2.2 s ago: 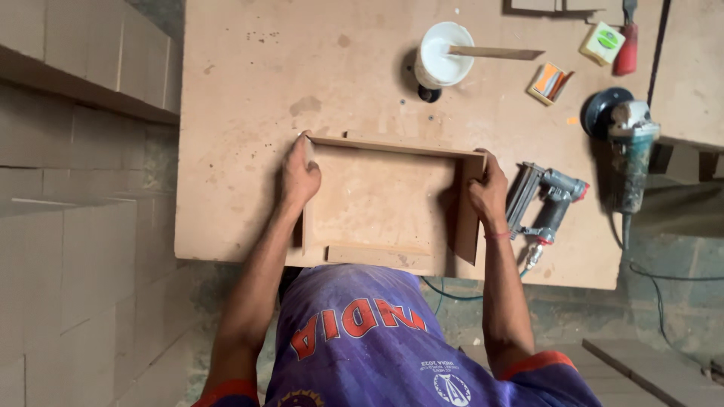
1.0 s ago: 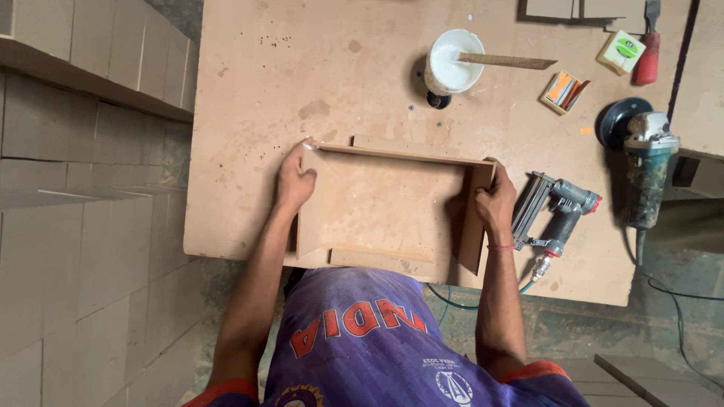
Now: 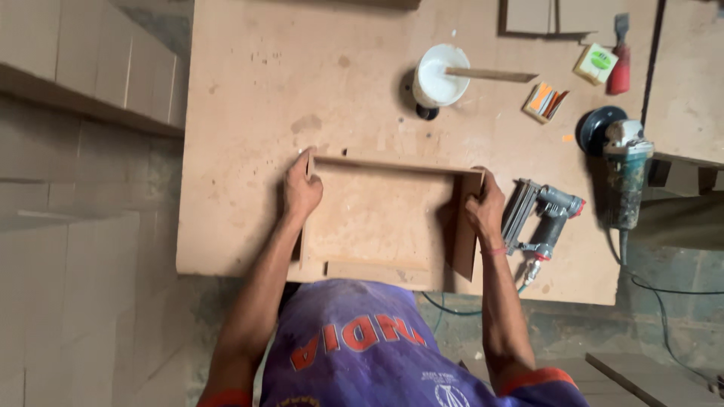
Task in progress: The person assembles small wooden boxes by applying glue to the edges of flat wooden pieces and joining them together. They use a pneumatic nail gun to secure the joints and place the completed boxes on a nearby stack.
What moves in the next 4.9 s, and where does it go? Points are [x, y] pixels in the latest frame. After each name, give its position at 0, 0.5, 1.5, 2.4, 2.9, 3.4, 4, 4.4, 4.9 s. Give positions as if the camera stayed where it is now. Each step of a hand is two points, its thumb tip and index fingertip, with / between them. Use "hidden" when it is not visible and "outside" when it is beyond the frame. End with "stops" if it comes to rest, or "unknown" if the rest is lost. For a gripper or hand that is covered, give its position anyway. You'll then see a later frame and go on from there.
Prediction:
long flat wooden panel: hidden hidden outside outside [426, 230] [438, 335] [441, 316] [440, 315] [436, 312]
open wooden box frame: [390, 215] [387, 213] [411, 225] stops
left hand: [310, 176]/[312, 147] [311, 179]/[307, 142] [265, 155]/[251, 143] [265, 136]/[251, 123] [308, 158]/[301, 141] [345, 248]/[359, 228] [340, 312]/[372, 281] [342, 315]/[363, 286] [346, 315]/[356, 288]
right hand: [475, 194]/[475, 168] [467, 193]/[473, 162] outside outside [409, 237]/[412, 227] [432, 335]/[450, 324] [439, 319]/[455, 306] [437, 315]/[453, 310] [430, 313]/[449, 308]

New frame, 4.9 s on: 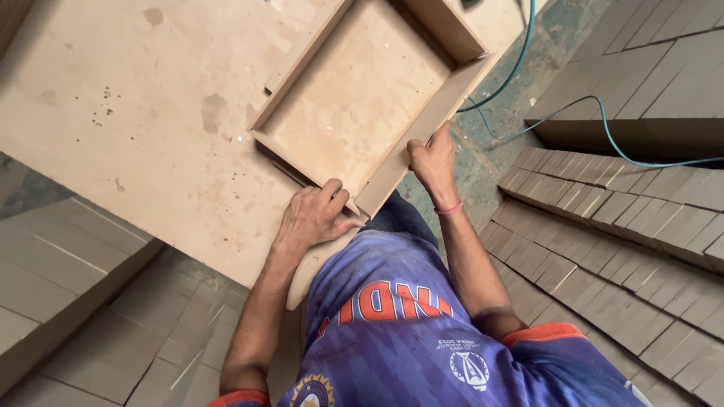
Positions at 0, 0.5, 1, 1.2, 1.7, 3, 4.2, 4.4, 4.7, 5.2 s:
long flat wooden panel: [421, 136] [432, 135] [437, 136] [435, 133] [436, 129] [407, 156] [428, 146] [422, 143] stops
left hand: [359, 224]/[342, 199] [355, 221]/[346, 202] [355, 222]/[348, 201] [355, 221]/[348, 200] [352, 215]/[350, 197] [459, 97]/[451, 46] [476, 80]/[471, 39] [475, 77]/[470, 40] [473, 79]/[467, 42] [468, 83]/[464, 44]
right hand: [418, 141]/[429, 119] [419, 141]/[440, 120] [399, 212]/[382, 179] [386, 195]/[390, 192] [389, 192]/[391, 188] [472, 73]/[468, 68] [488, 59]/[479, 54] outside outside [528, 41]/[514, 46]

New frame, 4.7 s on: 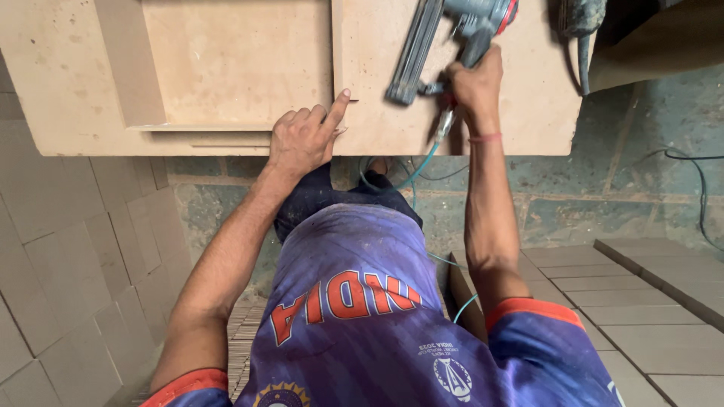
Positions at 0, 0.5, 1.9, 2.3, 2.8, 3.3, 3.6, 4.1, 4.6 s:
pneumatic nail gun: [452, 40] [406, 144] [392, 147] [389, 144] [393, 139] [383, 152] [367, 176] stops
long flat wooden panel: [232, 129] [235, 129] [232, 130] [228, 128] [226, 133] [218, 136] stops
left hand: [339, 131]/[347, 93] [335, 132]/[346, 93] [333, 131]/[341, 90] [325, 128]/[339, 95] [320, 130]/[335, 97] [315, 162]/[318, 156] [336, 171]/[335, 170] [344, 174]/[338, 167] [342, 174]/[338, 170]
right hand: [453, 68]/[470, 55] [412, 153]/[405, 148] [399, 167]/[393, 153] [396, 168]/[391, 152] [405, 158]/[397, 141] [371, 189]/[381, 132] [378, 223]/[366, 166] [375, 224]/[362, 174] [374, 223]/[361, 176]

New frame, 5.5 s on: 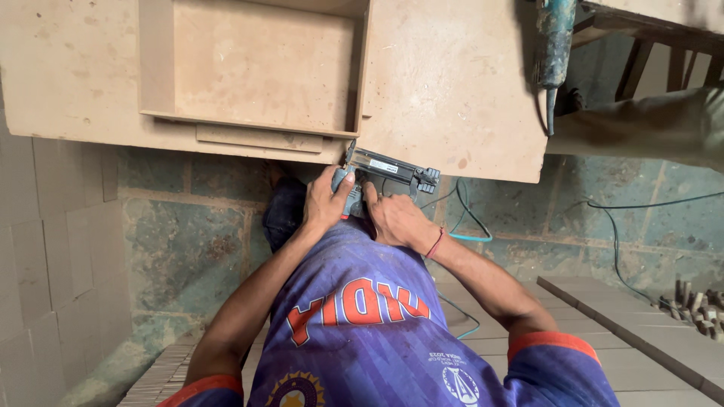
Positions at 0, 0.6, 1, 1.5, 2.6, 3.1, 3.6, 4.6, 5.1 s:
pneumatic nail gun: [381, 181] [381, 178] [386, 179] [462, 159] [470, 105] [463, 110] [465, 105] [461, 114] [468, 108]
left hand: [352, 175]/[343, 167] [353, 174]/[341, 164] [354, 176]/[347, 167] [328, 147]/[327, 135] [448, 65]/[435, 51] [446, 67]/[437, 58] [444, 72]/[432, 66] [443, 73]/[435, 64] [447, 82]/[434, 48]
right hand: [374, 231]/[372, 180] [377, 231]/[373, 177] [379, 237]/[379, 178] [457, 181]/[469, 159] [478, 114]/[470, 108] [471, 123]/[464, 113] [470, 116]/[466, 107] [467, 126]/[464, 117] [473, 120]/[470, 111]

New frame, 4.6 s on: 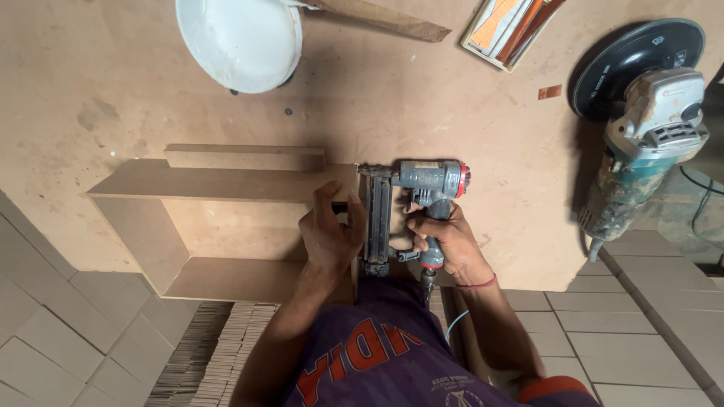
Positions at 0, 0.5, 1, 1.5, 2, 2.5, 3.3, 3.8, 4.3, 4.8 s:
pneumatic nail gun: [409, 206] [414, 204] [415, 206] [417, 216] [435, 198] [420, 97] [413, 93] [421, 102] [427, 95] [440, 158]
left hand: [353, 193]/[339, 183] [358, 206]/[322, 179] [352, 204]/[320, 176] [348, 205]/[319, 176] [353, 204]/[317, 176] [375, 213]/[334, 175] [375, 209]/[338, 172] [375, 209]/[337, 172] [372, 208]/[332, 170] [160, 194]/[98, 180]
right hand: [414, 226]/[411, 210] [416, 227]/[415, 211] [416, 227]/[414, 210] [417, 239]/[415, 218] [439, 220]/[432, 199] [433, 103]/[422, 86] [427, 98]/[421, 85] [439, 113]/[446, 101] [446, 113]/[448, 105] [450, 192]/[471, 184]

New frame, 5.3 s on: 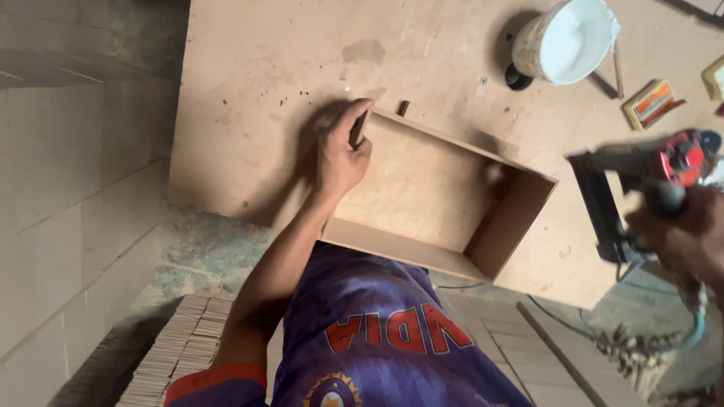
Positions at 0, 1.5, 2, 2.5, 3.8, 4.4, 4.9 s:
pneumatic nail gun: [639, 192] [408, 97] [403, 91] [413, 94] [397, 59] [261, 122] [286, 106]
left hand: [362, 141]/[367, 103] [348, 167]/[360, 127] [346, 171]/[359, 136] [342, 171]/[337, 129] [330, 150]/[312, 90] [233, 93]/[211, 48] [248, 78]/[273, 56]
right hand: [629, 223]/[636, 218] [419, 102]/[418, 98] [417, 100]/[427, 94] [424, 107]/[434, 102] [400, 71]/[401, 53] [217, 160]/[281, 107] [237, 132]/[296, 112]

